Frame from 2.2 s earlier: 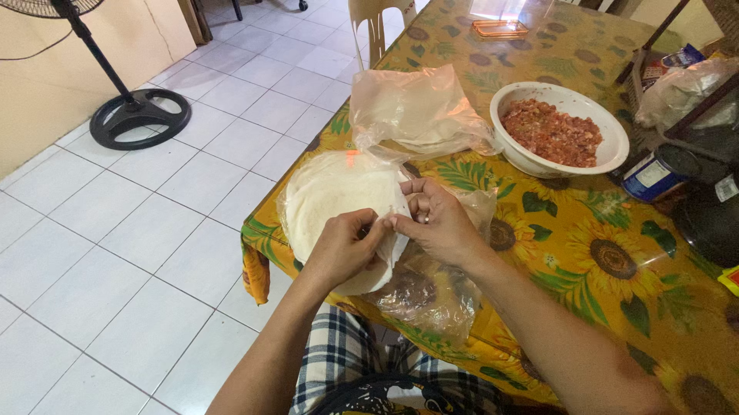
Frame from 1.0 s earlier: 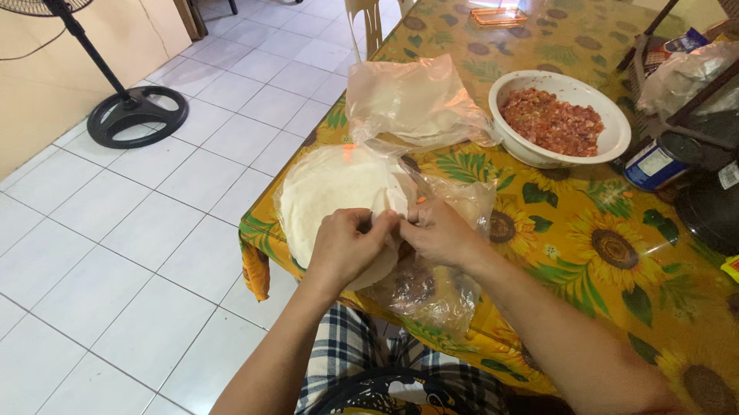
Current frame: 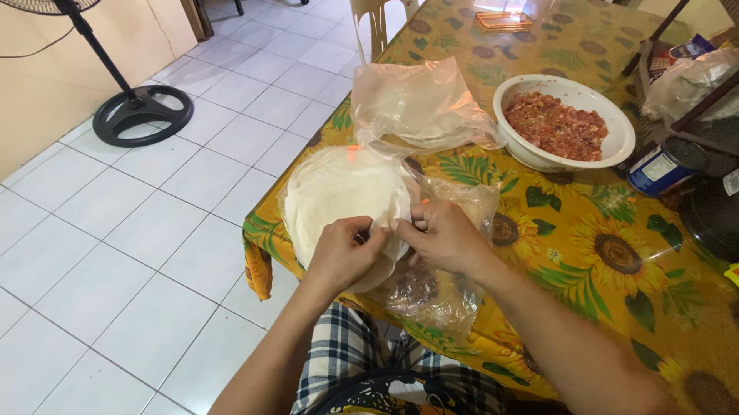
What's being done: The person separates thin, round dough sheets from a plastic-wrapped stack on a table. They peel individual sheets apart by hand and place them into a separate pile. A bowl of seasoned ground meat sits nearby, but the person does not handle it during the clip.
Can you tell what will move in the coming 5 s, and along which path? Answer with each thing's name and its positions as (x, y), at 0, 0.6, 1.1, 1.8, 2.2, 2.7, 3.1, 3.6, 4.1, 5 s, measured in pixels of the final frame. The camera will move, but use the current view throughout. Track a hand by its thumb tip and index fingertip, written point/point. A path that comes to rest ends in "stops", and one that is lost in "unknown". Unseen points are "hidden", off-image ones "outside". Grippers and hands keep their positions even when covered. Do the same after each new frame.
thin round dough sheet: (375, 236) (373, 226) (370, 221) (375, 202) (377, 205) (376, 203) (366, 197) (356, 194) (370, 193) (350, 195)
thin round dough sheet: (396, 210) (399, 209) (395, 204) (398, 191) (400, 194) (401, 198) (400, 195) (397, 190) (399, 191) (393, 190)
left hand: (386, 227)/(374, 241) (383, 219)/(382, 238) (372, 214)/(370, 233) (375, 214)/(374, 231) (380, 203)/(378, 221) (401, 210)/(379, 224) (376, 209)/(374, 221) (363, 208)/(361, 226) (382, 211)/(378, 227) (359, 197)/(362, 212)
right hand: (398, 225)/(400, 238) (402, 223)/(402, 241) (402, 215)/(403, 230) (405, 202)/(403, 215) (399, 214)/(399, 228) (398, 227)/(389, 235) (401, 218)/(399, 230) (405, 210)/(397, 215) (392, 220)/(392, 237) (395, 189)/(389, 197)

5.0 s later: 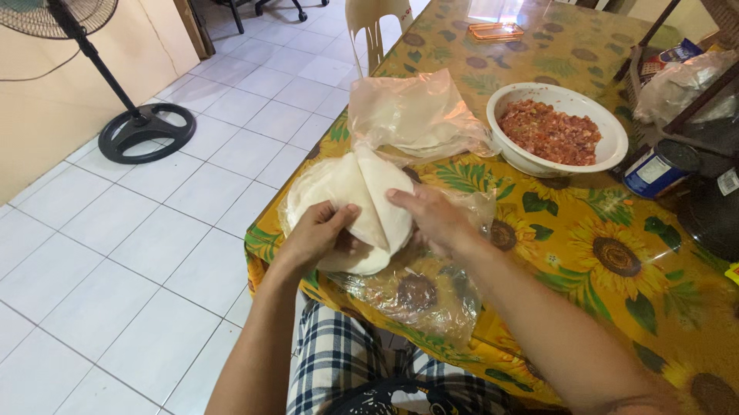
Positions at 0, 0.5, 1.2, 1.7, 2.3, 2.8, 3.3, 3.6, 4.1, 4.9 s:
thin round dough sheet: (346, 205) (371, 196) (344, 202) (342, 195) (343, 186) (343, 200) (339, 200) (339, 191) (348, 192) (335, 203)
thin round dough sheet: (388, 198) (397, 191) (387, 198) (393, 186) (381, 177) (383, 192) (386, 188) (383, 185) (388, 192) (404, 193)
left hand: (355, 206)/(359, 221) (391, 208)/(370, 236) (354, 220)/(353, 235) (343, 214)/(344, 232) (382, 209)/(379, 229) (339, 205)/(343, 222) (319, 199)/(337, 196) (350, 204)/(364, 198) (338, 198)/(360, 192) (292, 198)/(323, 189)
right hand: (390, 197)/(385, 205) (391, 218)/(382, 204) (389, 218)/(386, 199) (402, 199)/(398, 185) (390, 202)/(379, 194) (403, 190)/(392, 193) (401, 179)/(387, 179) (401, 177)/(384, 176) (399, 190)/(378, 189) (443, 174)/(407, 179)

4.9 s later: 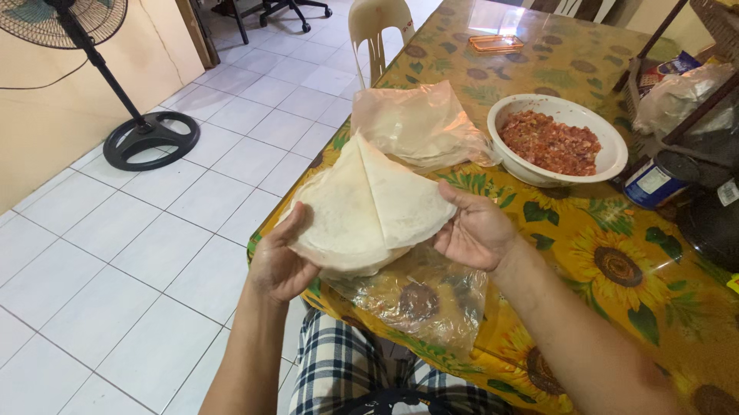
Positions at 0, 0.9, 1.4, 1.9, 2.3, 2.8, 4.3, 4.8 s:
thin round dough sheet: (337, 213) (302, 219) (308, 194) (340, 204) (343, 242) (343, 242) hidden hidden
thin round dough sheet: (406, 202) (415, 183) (483, 152) (504, 154) (471, 158) (370, 200) (363, 211) (367, 214)
left hand: (295, 206)/(325, 197) (244, 219)/(276, 214) (246, 181)/(279, 166) (314, 162)/(330, 157) (330, 182)/(313, 151) (337, 188)/(342, 173) (309, 177)/(324, 159) (313, 175)/(336, 161)
right hand: (445, 182)/(409, 188) (467, 149)/(430, 153) (558, 111)/(517, 106) (553, 112)/(524, 105) (491, 120)/(472, 117) (409, 178)/(390, 171) (427, 229)/(403, 201) (432, 217)/(416, 201)

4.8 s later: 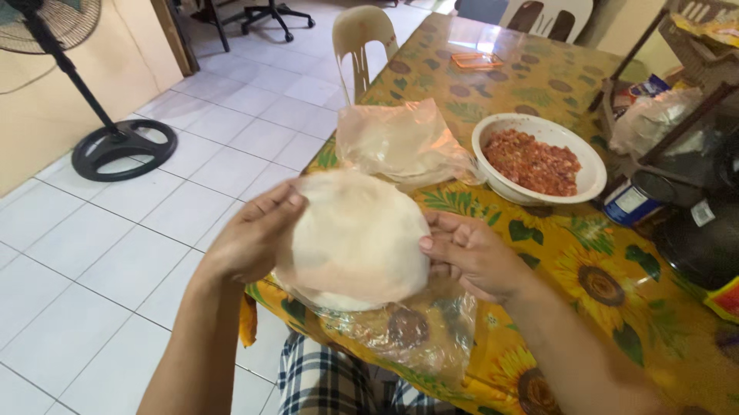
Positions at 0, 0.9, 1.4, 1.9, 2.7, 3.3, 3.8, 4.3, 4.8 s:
thin round dough sheet: (356, 239) (342, 247) (346, 245) (359, 239) (320, 239) (326, 235) (361, 237) (360, 232) (376, 255)
thin round dough sheet: hidden hidden hidden hidden hidden hidden hidden (334, 239) (346, 264)
left hand: (300, 198)/(323, 183) (341, 182)/(349, 182) (366, 184)/(367, 185) (366, 239)/(357, 234) (324, 273)/(320, 235) (333, 269)/(320, 225) (345, 267)/(339, 230) (324, 237)/(330, 232) (376, 211)/(372, 198)
right hand: (422, 242)/(405, 225) (412, 260)/(395, 237) (405, 244)/(402, 222) (386, 252)/(379, 217) (348, 281)/(328, 245) (342, 277)/(334, 240) (352, 262)/(353, 247) (374, 235)/(370, 234) (378, 212)/(382, 195)

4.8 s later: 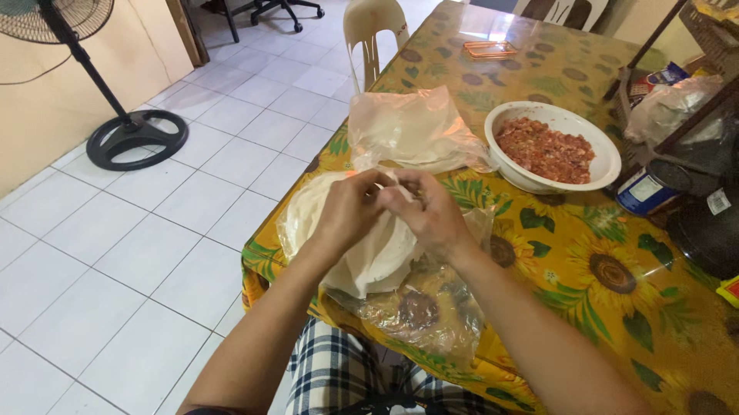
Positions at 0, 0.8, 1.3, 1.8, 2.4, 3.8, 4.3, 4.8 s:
thin round dough sheet: (390, 240) (393, 241) (396, 249) (395, 246) (397, 244) (406, 242) (406, 243) (400, 236)
left hand: (390, 196)/(386, 184) (384, 187)/(383, 185) (380, 193)/(379, 198) (367, 191)/(364, 198) (363, 191)/(364, 185) (374, 190)/(369, 180) (377, 188)/(368, 193) (375, 184)/(357, 193)
right hand: (392, 197)/(396, 181) (392, 196)/(391, 182) (387, 190)/(390, 184) (385, 184)/(391, 183) (393, 189)/(396, 187) (390, 185)/(388, 184) (396, 186)/(393, 194) (400, 181)/(397, 191)

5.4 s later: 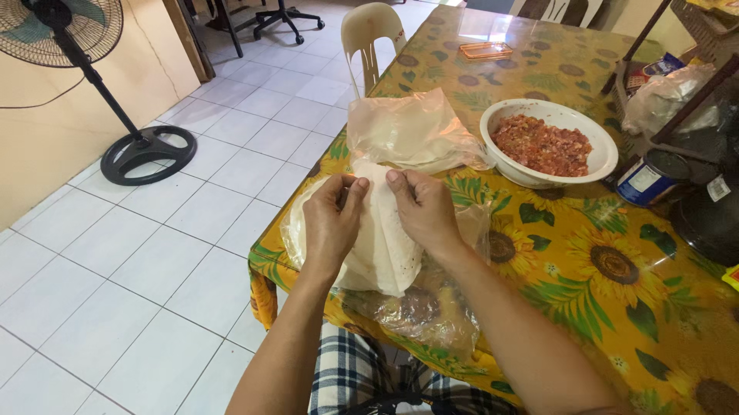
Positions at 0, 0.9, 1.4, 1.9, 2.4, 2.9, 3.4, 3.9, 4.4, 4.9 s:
thin round dough sheet: (400, 236) (410, 228) (415, 221) (415, 209) (418, 204) (425, 194) (428, 192) (433, 189) (526, 178) (517, 210)
thin round dough sheet: (363, 240) (356, 234) (353, 231) (349, 225) (344, 219) (340, 213) (337, 208) (334, 206) (315, 222) (381, 223)
left hand: (364, 181)/(361, 190) (346, 178)/(343, 189) (332, 177)/(330, 186) (313, 176)/(313, 187) (302, 182)/(305, 194) (292, 184)/(295, 193) (282, 180)/(285, 190) (276, 182)/(278, 190) (278, 169)/(278, 175) (352, 158)/(350, 170)
right hand: (390, 174)/(390, 187) (407, 166)/(409, 187) (421, 158)/(422, 177) (431, 152)/(432, 178) (448, 147)/(440, 167) (467, 143)/(457, 164) (481, 139)/(471, 158) (491, 136)/(478, 153) (562, 106)/(555, 122) (510, 135)/(496, 140)

